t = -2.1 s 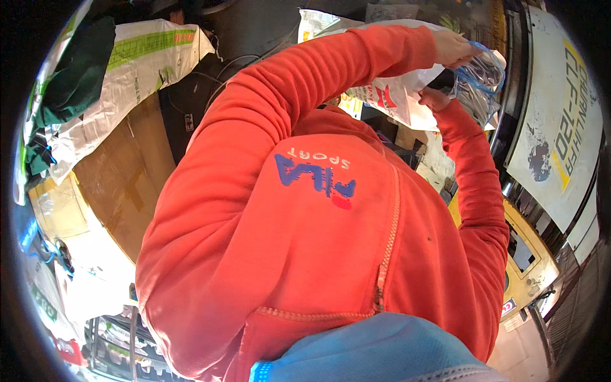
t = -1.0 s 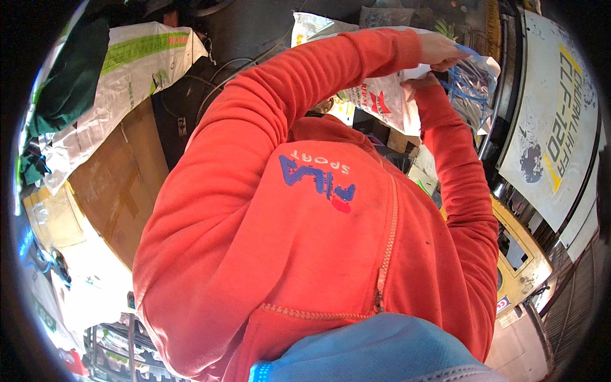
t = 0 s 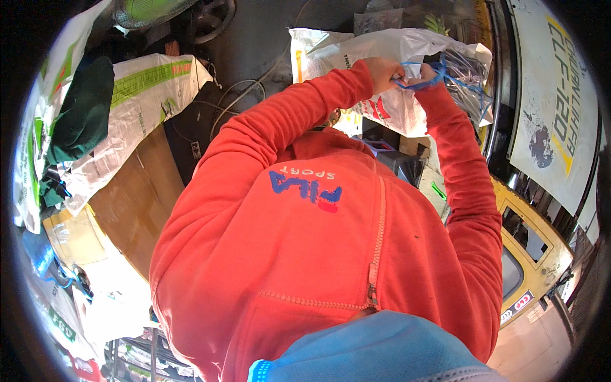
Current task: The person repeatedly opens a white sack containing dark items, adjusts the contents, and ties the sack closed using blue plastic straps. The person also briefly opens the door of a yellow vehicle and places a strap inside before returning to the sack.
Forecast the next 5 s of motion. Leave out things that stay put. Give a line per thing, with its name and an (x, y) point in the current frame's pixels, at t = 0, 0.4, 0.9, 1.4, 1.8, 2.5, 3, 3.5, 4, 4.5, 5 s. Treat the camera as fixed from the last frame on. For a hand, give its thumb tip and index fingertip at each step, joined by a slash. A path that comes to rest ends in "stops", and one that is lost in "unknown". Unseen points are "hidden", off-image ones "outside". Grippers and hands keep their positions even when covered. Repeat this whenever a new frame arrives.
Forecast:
loose blue plastic strap: (423, 82) (425, 80) (414, 82) (499, 122) (457, 41) (511, 86) (498, 86) (492, 85) (484, 93) (481, 91) (481, 101)
white woven sack with red print: (401, 81) (403, 81) (389, 86) (421, 86) (439, 97) (402, 71) (401, 70) (402, 70) (429, 71) (445, 78) (423, 93)
left hand: (402, 86)/(401, 77) (392, 81)/(398, 75) (400, 85)/(403, 82) (414, 105)/(431, 92) (420, 63)/(423, 76) (487, 90)/(487, 100) (487, 92)/(486, 97) (484, 90)/(479, 96) (473, 98)/(467, 96) (471, 96)/(464, 93) (478, 98)/(468, 98)
right hand: (404, 78)/(411, 72) (402, 76)/(407, 67) (394, 92)/(400, 81) (511, 127)/(488, 136) (503, 76)/(501, 63) (460, 83)/(448, 71) (458, 83)/(445, 72) (456, 80)/(443, 69) (468, 105)/(466, 107) (481, 117)/(486, 110) (470, 123)/(472, 118)

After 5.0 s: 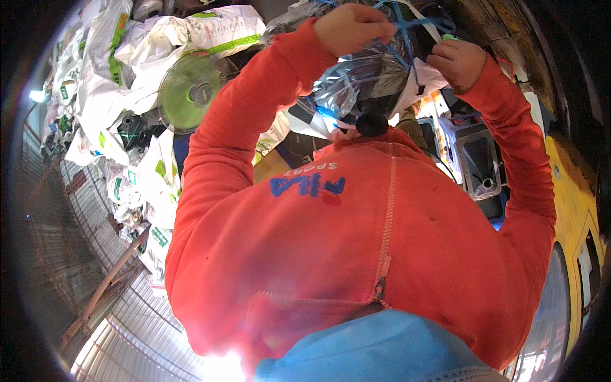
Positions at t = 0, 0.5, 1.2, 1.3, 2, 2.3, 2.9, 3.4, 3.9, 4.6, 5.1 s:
loose blue plastic strap: (415, 24) (465, 51) (457, 42) (453, 35) (456, 39) (457, 38) (459, 31) (455, 27) (459, 29) (460, 39) (461, 52)
white woven sack with red print: (368, 72) (388, 70) (393, 51) (392, 60) (388, 67) (389, 64) (387, 61) (385, 63) (384, 62) (373, 41) (373, 41)
small dark cutting tool: hidden hidden hidden hidden (467, 64) (460, 55) (454, 49) (446, 55) (450, 61) (487, 64) hidden
left hand: (390, 30)/(383, 45) (428, 42)/(419, 45) (449, 55)/(422, 58) (447, 55)/(421, 58) (444, 60)/(418, 59) (441, 54)/(413, 56) (443, 48)/(416, 58) (437, 47)/(412, 58) (441, 47)/(415, 59) (447, 51)/(413, 63) (465, 63)/(442, 57)
right hand: (442, 71)/(431, 61) (540, 78)/(536, 71) (486, 69)/(494, 67) (487, 67)/(494, 65) (475, 77)/(470, 61) (468, 65)/(464, 51) (465, 58)/(457, 42) (460, 63)/(449, 50) (462, 68)/(452, 55) (487, 70)/(493, 60) (475, 60)/(466, 42)

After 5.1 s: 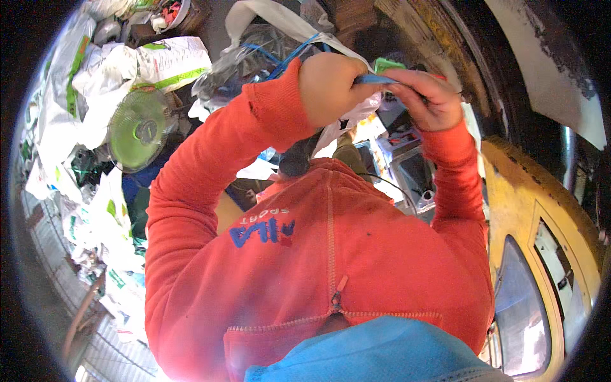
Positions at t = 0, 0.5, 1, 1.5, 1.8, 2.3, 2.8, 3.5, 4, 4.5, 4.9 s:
loose blue plastic strap: (376, 80) (292, 83) (246, 86) (292, 108) (307, 117) (311, 49) (354, 21) (333, 36) (403, 51) (422, 73) (293, 93)
white woven sack with red print: (291, 67) (291, 67) (290, 83) (296, 85) (297, 86) (291, 80) (296, 85) (304, 90) (286, 110) (252, 116) (263, 99)
left hand: (379, 90)/(358, 88) (178, 131)/(191, 137) (237, 125)/(255, 131) (273, 138)/(286, 149) (282, 138)/(292, 150) (271, 99)/(278, 114) (276, 94)/(279, 107) (272, 92)/(277, 105) (357, 70)/(355, 53) (397, 40)/(375, 59) (300, 69)/(285, 83)
right hand: (391, 86)/(382, 69) (543, 81)/(532, 66) (358, 74)/(341, 69) (412, 74)/(398, 69) (406, 73)/(392, 68) (385, 67)/(365, 61) (388, 70)/(379, 67) (413, 61)/(403, 66) unknown

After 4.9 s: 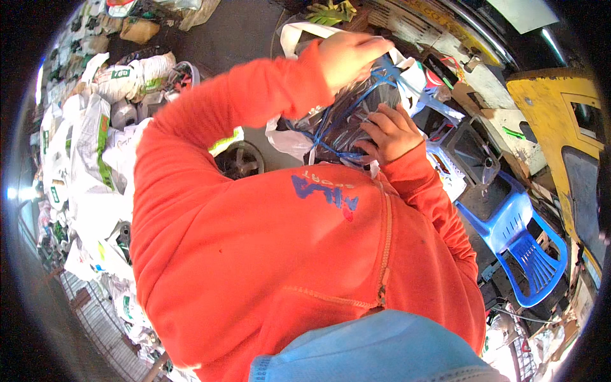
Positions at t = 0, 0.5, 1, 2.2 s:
loose blue plastic strap: (387, 69) (297, 21) (254, 29) hidden
white woven sack with red print: (344, 100) (336, 97) (348, 89) (329, 114)
left hand: (387, 47)/(376, 63) (276, 18)/(274, 41) (274, 29)/(270, 51) (288, 31)/(283, 29)
right hand: (362, 147)/(366, 125) (370, 148)/(372, 126) (450, 92)/(448, 88) (336, 48)/(334, 40)

